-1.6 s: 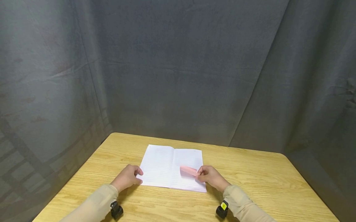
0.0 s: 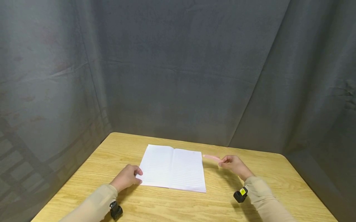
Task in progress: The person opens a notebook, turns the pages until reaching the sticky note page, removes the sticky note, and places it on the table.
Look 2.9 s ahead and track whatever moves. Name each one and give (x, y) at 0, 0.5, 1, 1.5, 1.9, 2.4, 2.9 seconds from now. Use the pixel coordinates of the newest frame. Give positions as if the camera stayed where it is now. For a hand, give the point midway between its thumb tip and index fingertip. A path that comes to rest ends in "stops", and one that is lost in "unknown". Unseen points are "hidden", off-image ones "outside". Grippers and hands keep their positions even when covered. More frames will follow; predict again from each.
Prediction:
pink sticky note: (212, 158) (213, 165) stops
right hand: (223, 167) (224, 173) (224, 174) stops

